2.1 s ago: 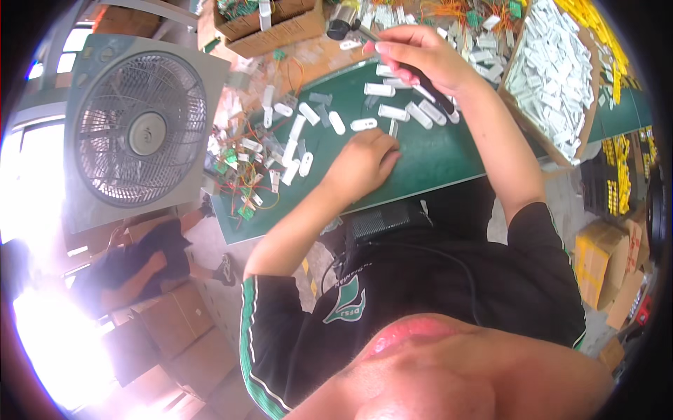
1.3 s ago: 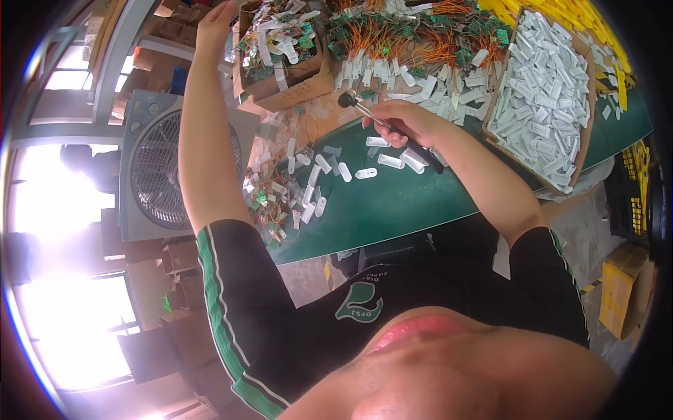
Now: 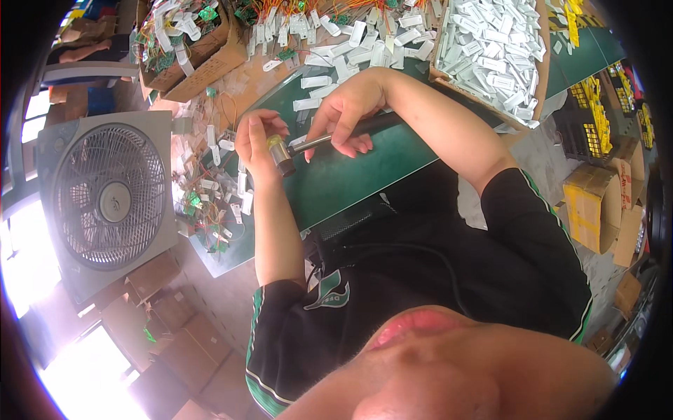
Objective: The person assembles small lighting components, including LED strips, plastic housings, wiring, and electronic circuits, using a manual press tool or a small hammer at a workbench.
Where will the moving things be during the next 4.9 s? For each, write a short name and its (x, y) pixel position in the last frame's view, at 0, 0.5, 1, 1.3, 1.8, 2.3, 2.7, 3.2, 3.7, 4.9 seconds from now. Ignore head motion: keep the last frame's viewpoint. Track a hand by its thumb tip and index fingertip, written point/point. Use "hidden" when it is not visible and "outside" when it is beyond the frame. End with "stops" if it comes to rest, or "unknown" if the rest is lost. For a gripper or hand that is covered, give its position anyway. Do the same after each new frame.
small mallet with yellow and black head: (324, 140) (321, 138) (337, 97) (371, 93) (367, 100) (368, 85) (361, 78) (361, 81) (360, 83) (355, 70)
white plastic housing: (307, 104) (307, 104) (307, 104) (311, 100) (299, 113) (338, 152) stops
clear plastic lens cover: hidden hidden hidden hidden hidden hidden hidden (281, 84) (287, 143) hidden
left hand: (251, 118)/(273, 115) (256, 114)/(281, 113) (301, 113)/(302, 107) (309, 114)/(302, 100) (301, 119)/(292, 110) (320, 121)/(314, 115) (303, 61)/(289, 58) (283, 92)/(280, 86) (284, 150)/(282, 147) (297, 47)/(284, 48)
right hand: (340, 150)/(314, 160) (343, 147)/(314, 157) (377, 114)/(331, 126) (365, 32)/(319, 18) (339, 46)/(295, 43) (350, 17)/(314, 3) (336, 15)/(307, 3) (330, 18)/(302, 9) (326, 30)/(297, 24) (322, 28)/(299, 21)

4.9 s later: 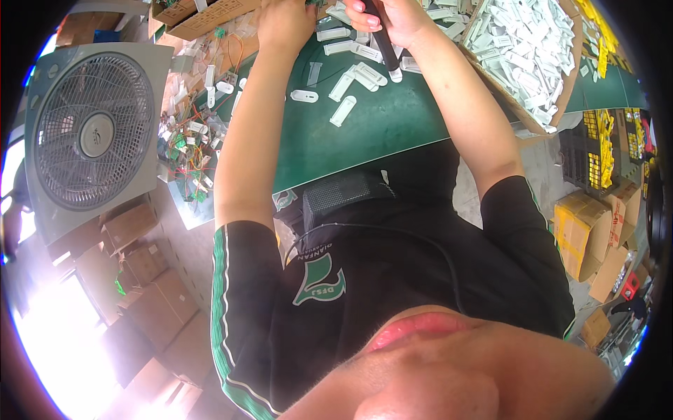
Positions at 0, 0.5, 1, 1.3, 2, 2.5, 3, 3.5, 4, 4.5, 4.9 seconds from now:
small mallet with yellow and black head: (379, 31) (376, 37) (381, 51) (382, 53) (349, 72) (308, 91) (317, 89) (329, 87) (352, 89) hidden hidden
LED strip wired to green circuit board: hidden (310, 78) (319, 77) (315, 71) (271, 57) (319, 109) (314, 106) (327, 109) (340, 115) (341, 115) (336, 119)
left hand: (319, 2)/(306, 1) (260, 45)/(265, 45) (310, 80)/(302, 65) (318, 80)/(308, 73) (262, 71)/(262, 72) (266, 91)/(276, 70) (304, 117)/(303, 87) (306, 115)/(310, 114) (332, 127)/(328, 109) (341, 129)/(331, 114) (333, 133)/(325, 119)
right hand: outside outside outside outside (296, 46)/(303, 60) (309, 103)/(317, 110) (318, 110)/(320, 109) (329, 109)/(337, 103) (347, 107)/(360, 101) (347, 105)/(356, 94) (343, 113)/(353, 100)

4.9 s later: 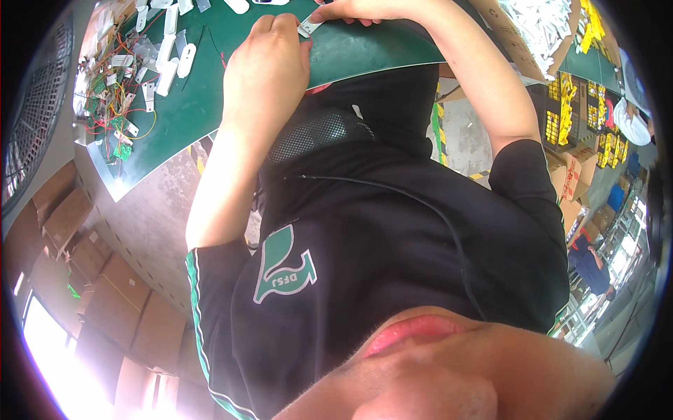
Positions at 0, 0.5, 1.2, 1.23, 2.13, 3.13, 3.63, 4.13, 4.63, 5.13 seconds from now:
white plastic housing: (311, 24) (311, 22) (309, 29) (310, 29) (309, 34) (311, 34) (312, 34) (314, 33) (315, 31) (326, 30)
left hand: (303, 44)/(293, 27) (293, 47)/(284, 31) (301, 45)/(294, 26) (299, 45)/(293, 26) (295, 50)/(292, 38) (300, 74)/(315, 48) (297, 80)/(314, 49) (303, 85)/(314, 51) (303, 81)/(318, 45) (306, 92)/(314, 48)
right hand: (320, 19)/(335, 7) (321, 27)/(334, 8) (321, 27)/(336, 13) (320, 27)/(336, 13) (320, 31)/(336, 12) (322, 29)/(339, 15) (323, 29)/(340, 15) (324, 28)/(342, 15) (326, 27)/(341, 14) outside

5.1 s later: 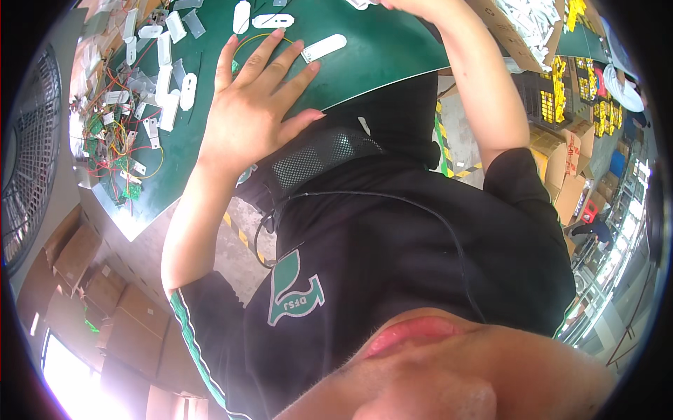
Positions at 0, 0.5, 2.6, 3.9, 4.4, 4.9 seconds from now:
small mallet with yellow and black head: hidden hidden (364, 34) (362, 53) (401, 35) (393, 24)
right hand: outside outside (339, 42)/(342, 43) (367, 67)/(361, 45) (397, 44)/(399, 51) (401, 38)/(379, 32)

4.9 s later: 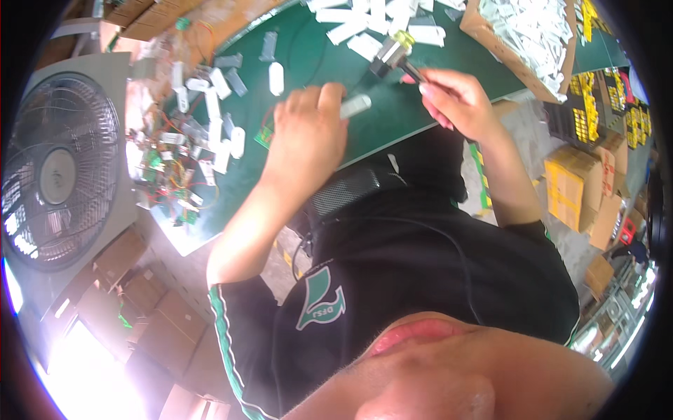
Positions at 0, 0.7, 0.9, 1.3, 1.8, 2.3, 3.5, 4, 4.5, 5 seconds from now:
small mallet with yellow and black head: (414, 73) (423, 65) (413, 63) (427, 58) (428, 59) (430, 61) (429, 57) stops
white plastic housing: hidden hidden hidden hidden outside (351, 35) (357, 100) stops
right hand: (422, 89)/(403, 81) (428, 80)/(406, 72) (420, 81)/(398, 73) (432, 78)/(409, 65) (434, 76)/(410, 62) (437, 79)/(411, 66) (434, 74)/(409, 61) stops

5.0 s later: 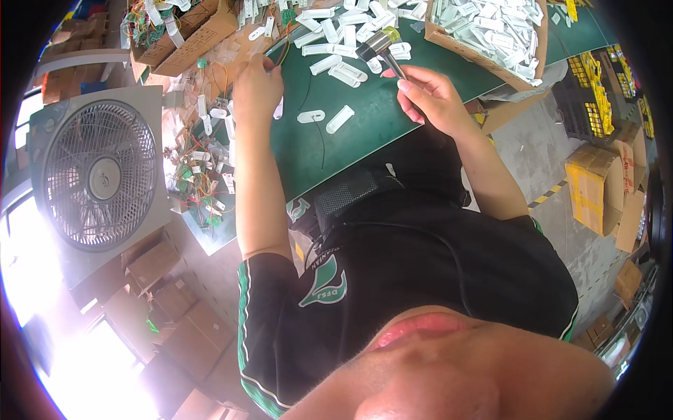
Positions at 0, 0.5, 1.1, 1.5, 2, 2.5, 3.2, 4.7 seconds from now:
small mallet with yellow and black head: (396, 69) (399, 69) (346, 112) (348, 102) (351, 99) (351, 106) (358, 104) hidden
LED strip wired to green circuit board: (269, 65) (226, 117) (328, 128) (333, 126) (335, 125) (339, 133) (339, 127) (348, 129)
left hand: (281, 69)/(266, 67) (205, 96)/(194, 85) (324, 175)/(304, 119) (317, 164)/(302, 125) (315, 133)/(319, 132) (324, 142)/(325, 141) (322, 143)/(323, 136) (348, 142)/(340, 133)
right hand: (401, 85)/(382, 76) (402, 86)/(383, 78) (340, 133)/(336, 135) (341, 118)/(340, 124) (344, 118)/(342, 119) (344, 124)/(355, 130) (348, 118)/(357, 123) (350, 118)/(354, 100)

